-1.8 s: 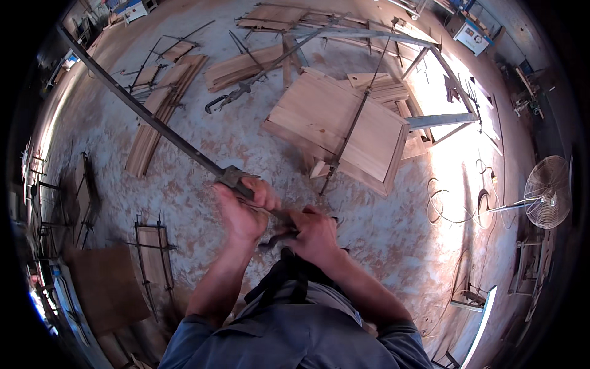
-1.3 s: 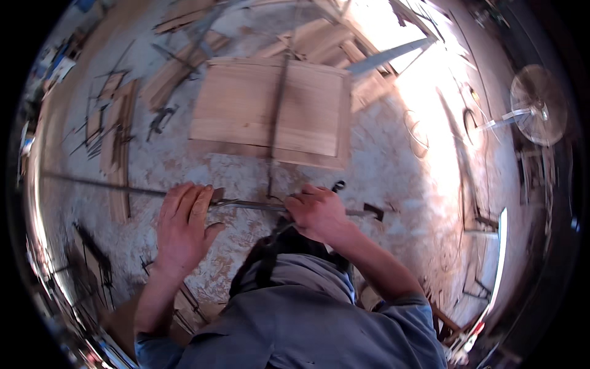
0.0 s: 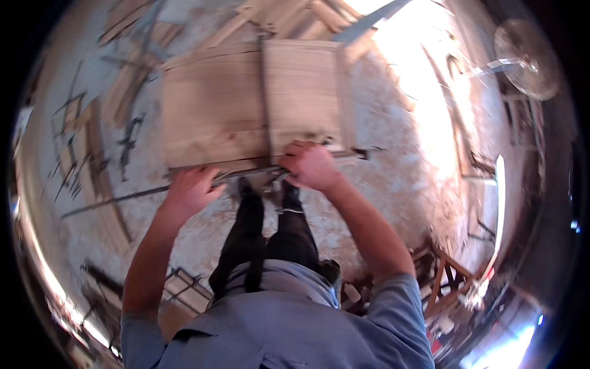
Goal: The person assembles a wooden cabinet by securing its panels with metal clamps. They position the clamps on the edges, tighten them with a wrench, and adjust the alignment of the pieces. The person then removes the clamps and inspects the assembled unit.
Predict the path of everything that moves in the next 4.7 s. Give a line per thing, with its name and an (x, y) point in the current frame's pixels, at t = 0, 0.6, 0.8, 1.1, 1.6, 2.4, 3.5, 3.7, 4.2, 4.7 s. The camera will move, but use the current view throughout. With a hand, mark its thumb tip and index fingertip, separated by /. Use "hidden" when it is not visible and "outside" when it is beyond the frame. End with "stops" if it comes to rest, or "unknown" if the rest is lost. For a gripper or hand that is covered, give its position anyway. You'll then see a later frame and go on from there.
long metal bar clamp: (235, 173) (221, 175) (212, 176) (194, 174) (226, 169) (199, 173) (220, 170) stops
metal ring wrench: (297, 163) (309, 163) (308, 164) (300, 164) (295, 163) (298, 161) (294, 164) stops
left hand: (221, 186)/(215, 172) (211, 186)/(210, 171) (178, 192)/(180, 177) (152, 190)/(153, 176) (150, 190)/(150, 173) (159, 188)/(158, 175) (158, 188)/(162, 178) (156, 187)/(162, 178) (162, 192)/(161, 188) (161, 188)/(140, 178)

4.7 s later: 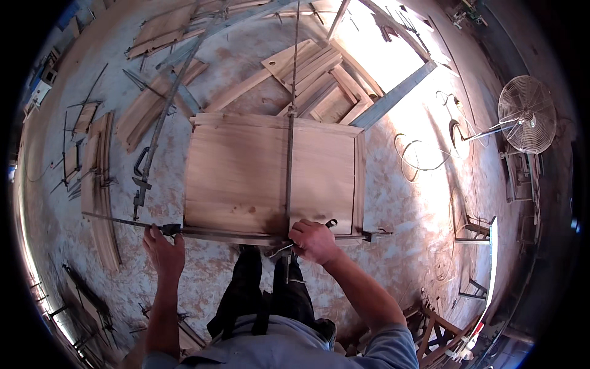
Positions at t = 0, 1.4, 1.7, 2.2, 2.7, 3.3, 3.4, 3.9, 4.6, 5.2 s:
long metal bar clamp: (232, 237) (222, 234) (206, 233) (207, 231) (208, 233) (210, 235) (210, 234) (210, 234) (200, 234) (203, 235)
metal ring wrench: (302, 240) (302, 238) (282, 253) (203, 251) (194, 234) (185, 278) (176, 276) (149, 258) (148, 257) (131, 237)
left hand: (172, 238)/(152, 224) (161, 231)/(157, 227) (170, 233)/(164, 229) (170, 233)/(164, 229) (170, 233)/(164, 229) (170, 235)/(164, 231) (170, 235)/(165, 231) (175, 237)/(171, 233) (157, 235)/(157, 231) (143, 234)/(146, 229)
right hand: (295, 246)/(295, 239) (301, 237)/(298, 232) (287, 248)/(288, 240) (214, 252)/(219, 248) (203, 238)/(211, 234) (188, 269)/(191, 264) (176, 266)/(182, 255) (150, 285)/(150, 279) (161, 262)/(162, 258) (135, 241)/(140, 232)

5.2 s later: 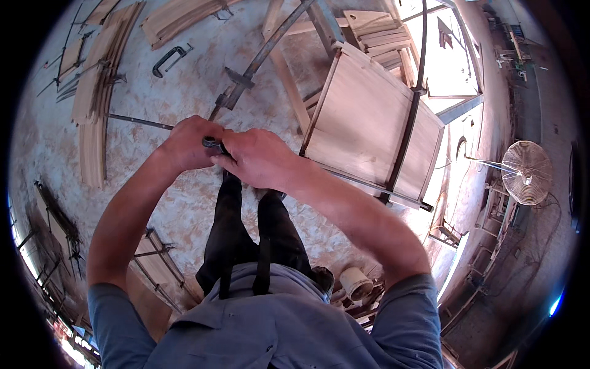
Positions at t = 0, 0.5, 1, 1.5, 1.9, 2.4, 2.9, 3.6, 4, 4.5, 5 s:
long metal bar clamp: (327, 170) (314, 166) (319, 175) (317, 170) (324, 172) (308, 172) (311, 181) (298, 184) (303, 185) (307, 189) (313, 187)
metal ring wrench: (229, 154) (236, 132) (256, 179) (377, 220) (421, 172) (416, 159) stops
left hand: (219, 150)/(224, 143) (223, 150)/(217, 146) (227, 151)/(220, 146) (248, 158)/(253, 138) (322, 181)/(332, 154) (346, 187)/(345, 176) (345, 190)/(344, 183) (349, 192)/(346, 189) (346, 192)/(344, 189) (341, 193)/(343, 186) (338, 192)/(341, 184)
right hand: (220, 160)/(226, 147) (222, 142)/(238, 144) (215, 191)/(234, 188) (375, 194)/(363, 199) (419, 155)/(414, 162) (438, 204)/(428, 202) (422, 197)/(415, 195) (422, 209)/(418, 204) (420, 213)/(417, 205) (425, 211)/(418, 211) (424, 224)/(428, 213)

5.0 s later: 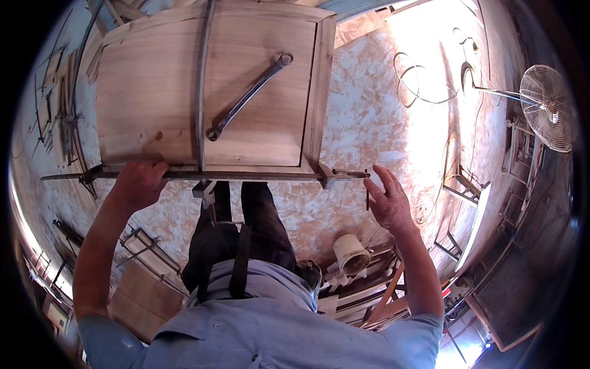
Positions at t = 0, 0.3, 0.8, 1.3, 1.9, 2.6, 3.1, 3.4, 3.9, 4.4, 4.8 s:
long metal bar clamp: (172, 174) (171, 176) (171, 176) (170, 175) (170, 176) (170, 175) (164, 173) (166, 174) (125, 181) stops
metal ring wrench: (249, 94) (249, 94) (249, 94) (249, 94) (249, 94) (249, 94) (249, 94) (249, 94) (249, 94) (264, 98) (274, 88)
long metal bar clamp: (79, 54) (79, 54) (79, 54) (79, 54) (79, 54) (79, 54) (79, 54) (79, 54) (95, 28) outside (93, 1)
left hand: (163, 182)/(161, 172) (162, 182)/(159, 172) (164, 181)/(160, 170) (163, 181)/(160, 171) (162, 181)/(160, 172) (163, 179)/(159, 176) (170, 176)/(168, 172) (183, 180)/(180, 168) (91, 117)/(85, 115) (94, 73)/(94, 76) (81, 53)/(83, 62)
right hand: (367, 197)/(366, 179) (359, 195)/(362, 184) (364, 145)/(361, 164) (362, 149)/(359, 160) (360, 178)/(360, 166) (352, 181)/(351, 179) (357, 174)/(358, 187) (367, 167)/(368, 178) (314, 134)/(332, 119) (269, 110)/(301, 98) (299, 101)/(297, 107)

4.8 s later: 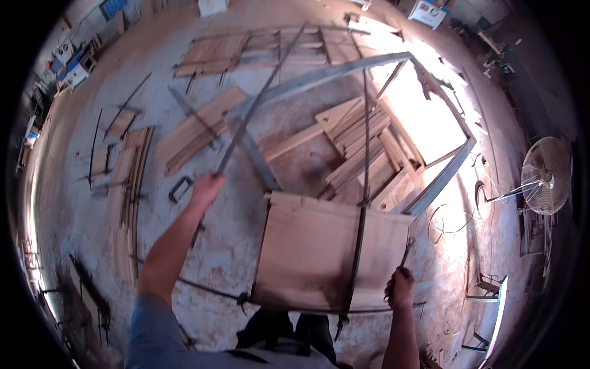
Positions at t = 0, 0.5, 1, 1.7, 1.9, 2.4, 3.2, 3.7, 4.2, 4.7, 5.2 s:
metal ring wrench: (400, 270) (390, 304) outside outside outside outside outside outside outside outside hidden
long metal bar clamp: (242, 129) (174, 128) (144, 365) outside outside hidden hidden hidden hidden hidden (115, 327)
left hand: (223, 177)/(219, 184) (182, 116)/(183, 139) outside unknown
right hand: (397, 270)/(395, 273) (381, 296)/(382, 301) outside/(344, 367) (327, 359)/(328, 360) outside outside/(296, 366) outside outside/(269, 366) (246, 368)/(242, 365) (298, 348)/(297, 348) outside

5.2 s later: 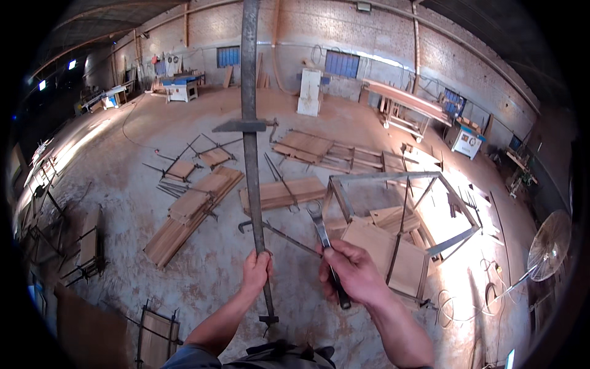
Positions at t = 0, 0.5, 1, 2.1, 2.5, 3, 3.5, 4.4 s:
metal ring wrench: (329, 254) (326, 245) (326, 238) (351, 304) (333, 294) (405, 287) (404, 254) (373, 233)
long metal bar clamp: (254, 203) (273, 228) (288, 231) (314, 262) (313, 235) (368, 247) (391, 246) (376, 236)
left hand: (265, 251)/(268, 257) (268, 267)/(268, 272) (279, 274)/(280, 278) (298, 280)/(298, 287) (321, 227)/(336, 237) (283, 198)/(297, 178) (316, 207)/(324, 200) (324, 211)/(330, 206)
right hand: (329, 247)/(318, 250) (324, 241)/(318, 248) (321, 233)/(320, 236) (343, 303)/(345, 301) (325, 291)/(329, 287) (400, 285)/(406, 282) (404, 255)/(408, 255) (372, 234)/(373, 236)

